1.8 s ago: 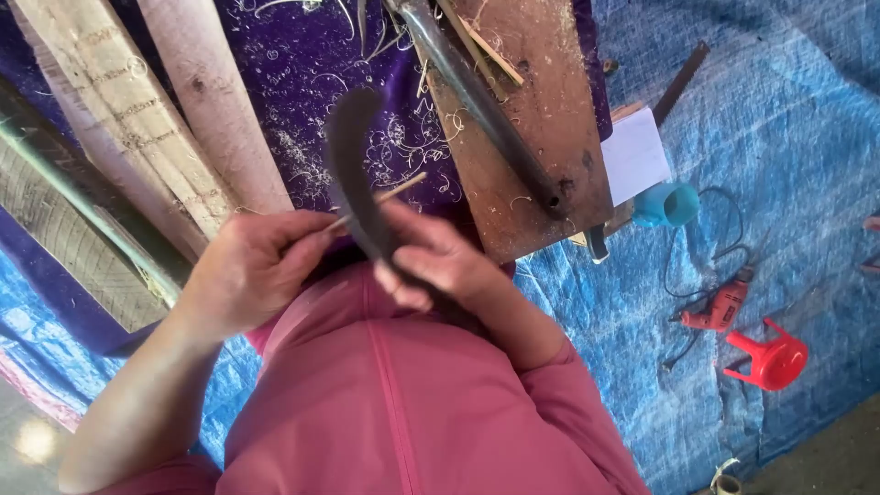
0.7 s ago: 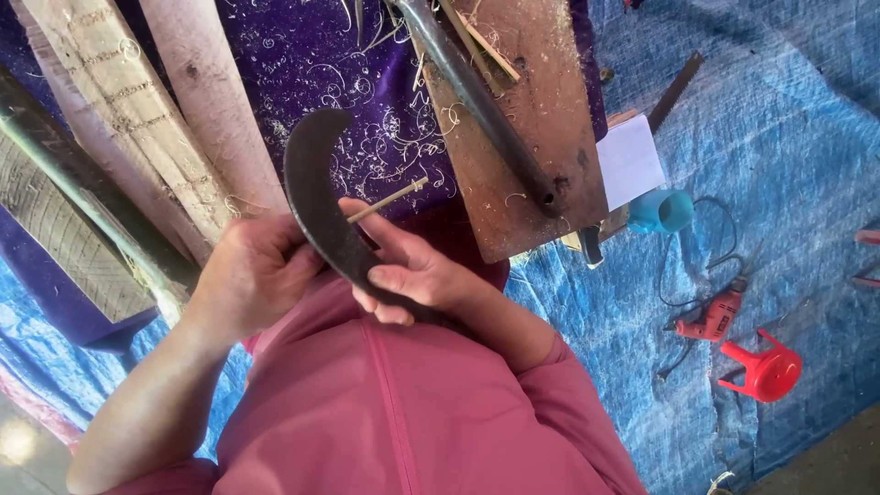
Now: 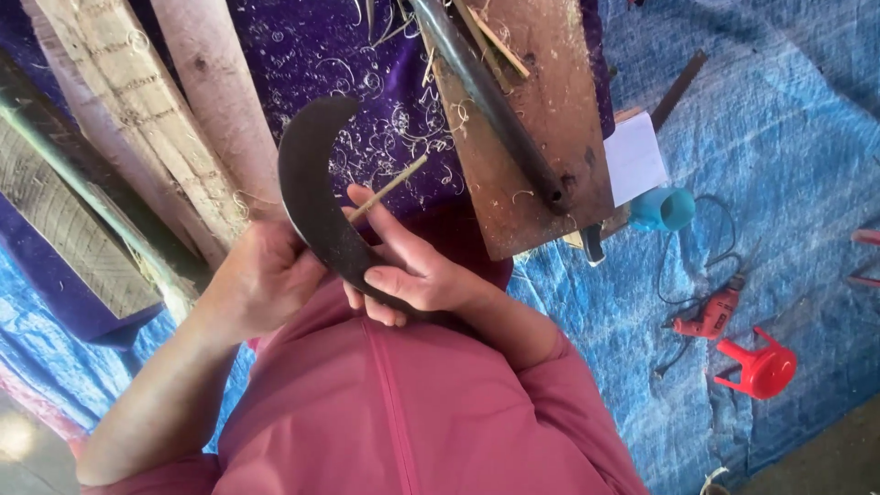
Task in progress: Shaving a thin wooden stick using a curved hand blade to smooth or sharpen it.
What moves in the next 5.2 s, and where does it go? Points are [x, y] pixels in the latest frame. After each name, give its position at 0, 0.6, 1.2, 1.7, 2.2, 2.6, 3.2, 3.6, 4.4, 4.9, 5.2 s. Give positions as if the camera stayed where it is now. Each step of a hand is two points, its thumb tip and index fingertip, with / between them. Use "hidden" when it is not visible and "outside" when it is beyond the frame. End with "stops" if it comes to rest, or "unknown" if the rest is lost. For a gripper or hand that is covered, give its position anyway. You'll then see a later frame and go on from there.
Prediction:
curved dark hand blade: [327, 234] [376, 211] [324, 239] [359, 222] [354, 230] [401, 209] [390, 206] [427, 183] [321, 233] [320, 230] [364, 207]
thin wooden stick: [374, 199] [354, 207] [368, 199] [347, 208] [354, 200] [338, 202] [348, 208] [341, 222] [364, 196] [369, 205] [368, 205]
left hand: [358, 244]/[361, 269] [321, 241]/[352, 225] [334, 231]/[366, 215] [304, 247]/[326, 219] [303, 241]/[341, 239] [281, 254]/[326, 244] [303, 253]/[335, 246] [288, 258]/[322, 254] [340, 229]/[360, 252] [338, 228]/[351, 263] [334, 247]/[353, 245]
right hand: [367, 277]/[349, 185] [397, 249]/[383, 173] [363, 281]/[344, 189] [386, 264]/[397, 164] [385, 277]/[391, 167] [419, 251]/[416, 152] [404, 242]/[385, 160] [434, 215]/[424, 143] [362, 279]/[344, 185] [361, 276]/[339, 193] [388, 249]/[365, 186]

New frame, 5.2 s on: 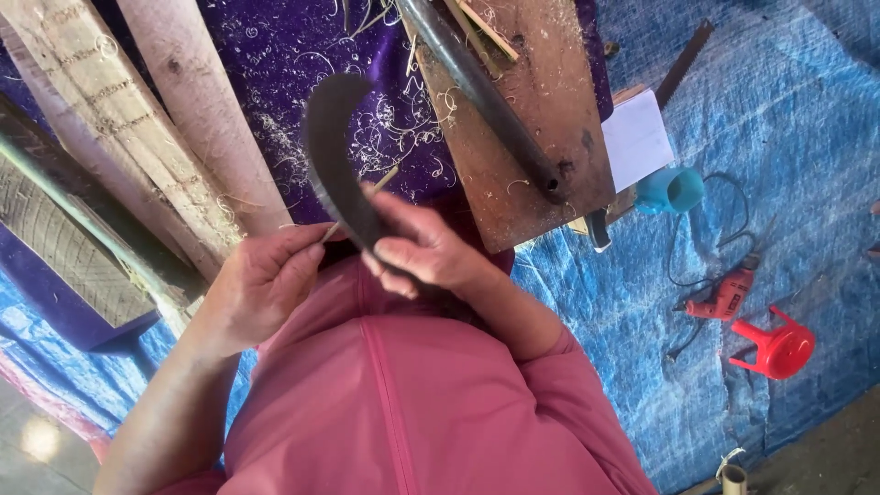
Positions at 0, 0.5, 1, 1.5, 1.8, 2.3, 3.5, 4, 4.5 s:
curved dark hand blade: [351, 208] [422, 175] [421, 181] [428, 174] [308, 237] [306, 248] [305, 242] [351, 219] [378, 213]
thin wooden stick: [355, 205] [332, 217] [337, 227] [320, 215] [351, 207] [352, 213] [347, 210] [335, 203] [277, 188]
left hand: [321, 250]/[342, 247] [285, 265]/[321, 255] [292, 273]/[309, 311] [279, 262]/[303, 290] [330, 237]/[339, 257] [309, 250]/[327, 264] [310, 243]/[341, 261] [292, 247]/[325, 269] [344, 187]/[354, 175]
right hand: [378, 249]/[351, 185] [430, 204]/[414, 137] [432, 209]/[424, 139] [436, 210]/[426, 135] [351, 281]/[318, 204] [349, 291]/[321, 211] [352, 286]/[321, 205] [379, 258]/[378, 156] [404, 240]/[351, 183]

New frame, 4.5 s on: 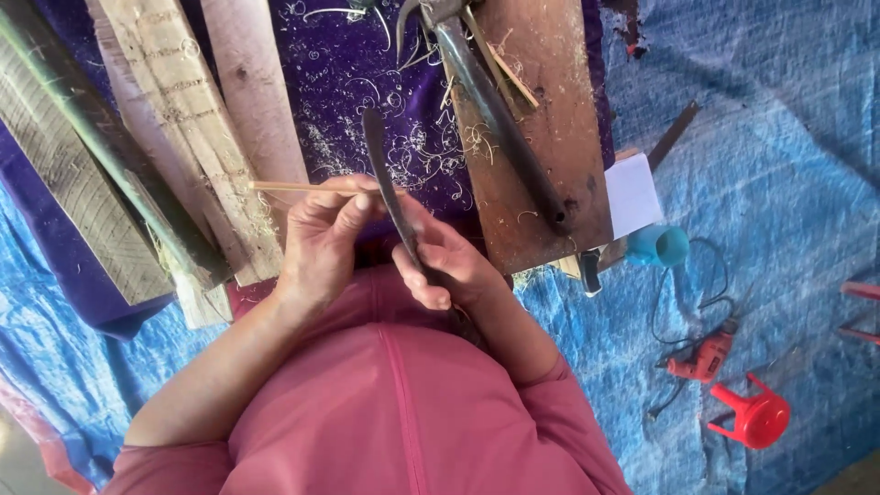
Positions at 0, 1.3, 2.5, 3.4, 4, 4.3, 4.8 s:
curved dark hand blade: [400, 223] [414, 219] [372, 225] [438, 206] [402, 223] [414, 213] [429, 210]
thin wooden stick: [314, 188] [357, 220] [364, 209] [357, 216] [372, 226] [365, 231] [363, 234]
left hand: [374, 195]/[383, 186] [314, 256]/[347, 254] [318, 242]/[352, 232] [306, 255]/[329, 240] [324, 258]/[356, 254] [313, 260]/[348, 264] [328, 256]/[343, 259]
right hand: [421, 250]/[378, 194] [427, 257]/[420, 176] [393, 256]/[414, 168] [442, 230]/[437, 165] [412, 258]/[401, 186] [424, 242]/[424, 179] [438, 239]/[436, 174]

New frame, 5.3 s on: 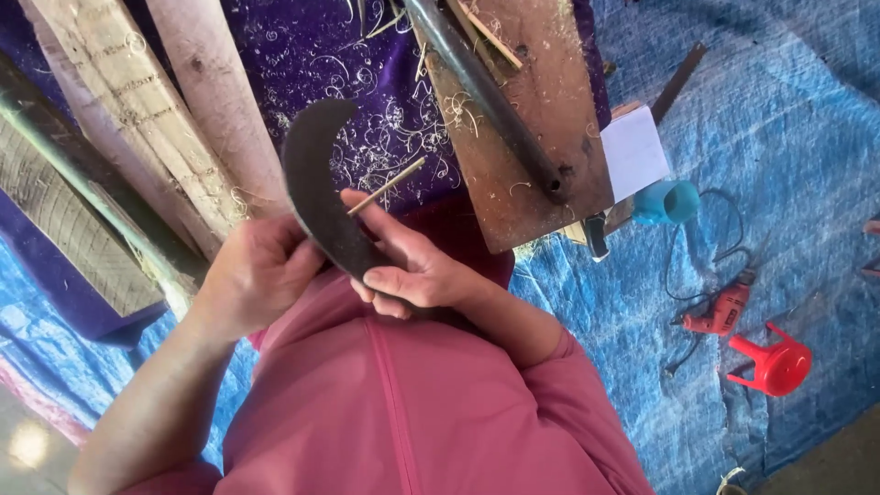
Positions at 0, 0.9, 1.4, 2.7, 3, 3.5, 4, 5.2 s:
curved dark hand blade: [334, 234] [338, 235] [372, 221] [329, 233] [342, 226] stops
left hand: [327, 232]/[337, 250] [317, 253]/[330, 253] [313, 251]/[328, 230] [342, 214]/[345, 247] [326, 231]/[351, 232] [332, 244]/[357, 234] [330, 229]/[354, 223] [327, 234]/[345, 230]
right hand: [369, 280]/[343, 192] [372, 282]/[351, 191] [390, 265]/[377, 163] [364, 279]/[346, 188] [368, 276]/[345, 184] [376, 275]/[346, 184] [381, 270]/[351, 179] [374, 274]/[343, 189]

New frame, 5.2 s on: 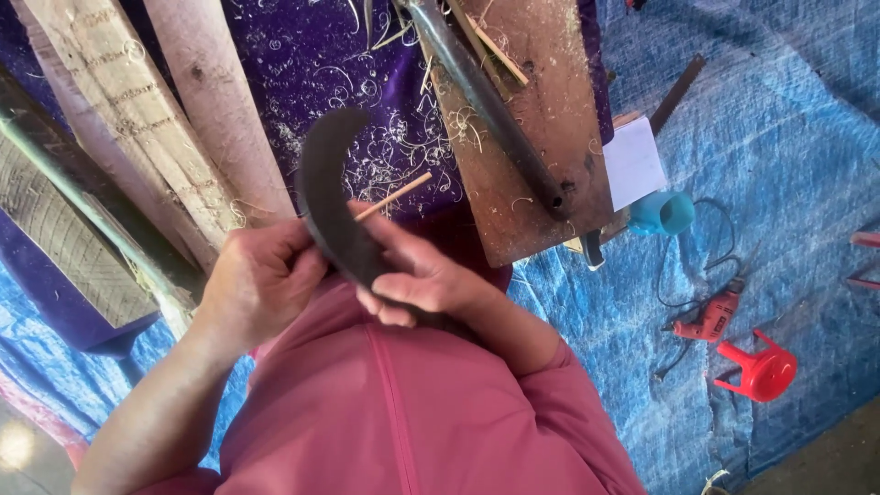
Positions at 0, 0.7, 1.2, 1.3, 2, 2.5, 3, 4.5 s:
curved dark hand blade: [344, 242] [346, 234] [343, 239] [354, 230] [427, 201] [389, 209] [435, 205] [393, 181]
thin wooden stick: [378, 206] [374, 207] [369, 211] [372, 207] [337, 199] [355, 214] [344, 215] [364, 163]
left hand: [328, 246]/[346, 243] [337, 234]/[353, 228] [330, 243]/[346, 233] [323, 242]/[340, 226] [288, 238]/[307, 222] [317, 244]/[340, 242] [302, 257]/[330, 255] [327, 185]/[344, 172]
right hand: [375, 288]/[346, 200] [376, 282]/[352, 193] [373, 287]/[349, 194] [381, 272]/[350, 205] [434, 235]/[432, 149] [404, 244]/[380, 172] [439, 232]/[433, 150] [406, 206]/[374, 133]

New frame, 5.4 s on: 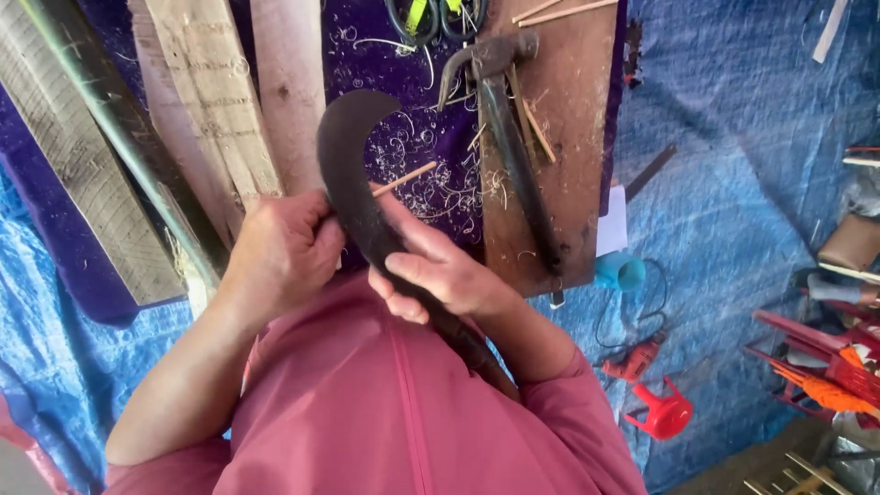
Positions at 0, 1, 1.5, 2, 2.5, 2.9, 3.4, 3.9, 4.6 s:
curved dark hand blade: [369, 231] [403, 232] [440, 220] [399, 232] [396, 234] [362, 252] [356, 250] [420, 231] [373, 250]
thin wooden stick: [386, 188] [382, 205] [379, 210] [404, 188] [388, 202] [390, 199] [398, 203] [383, 224] [385, 206]
left hand: [333, 219]/[345, 228] [344, 226]/[348, 237] [320, 232]/[331, 239] [345, 226]/[366, 214] [327, 223]/[353, 227] [331, 229]/[351, 245] [343, 230]/[366, 232] [328, 251]/[354, 252] [334, 238]/[364, 230]
right hand: [388, 265]/[362, 183] [419, 259]/[402, 183] [446, 237]/[433, 166] [411, 266]/[394, 174] [412, 263]/[389, 192] [381, 290]/[361, 202] [381, 291]/[355, 202] [426, 257]/[407, 197] [388, 285]/[369, 199]

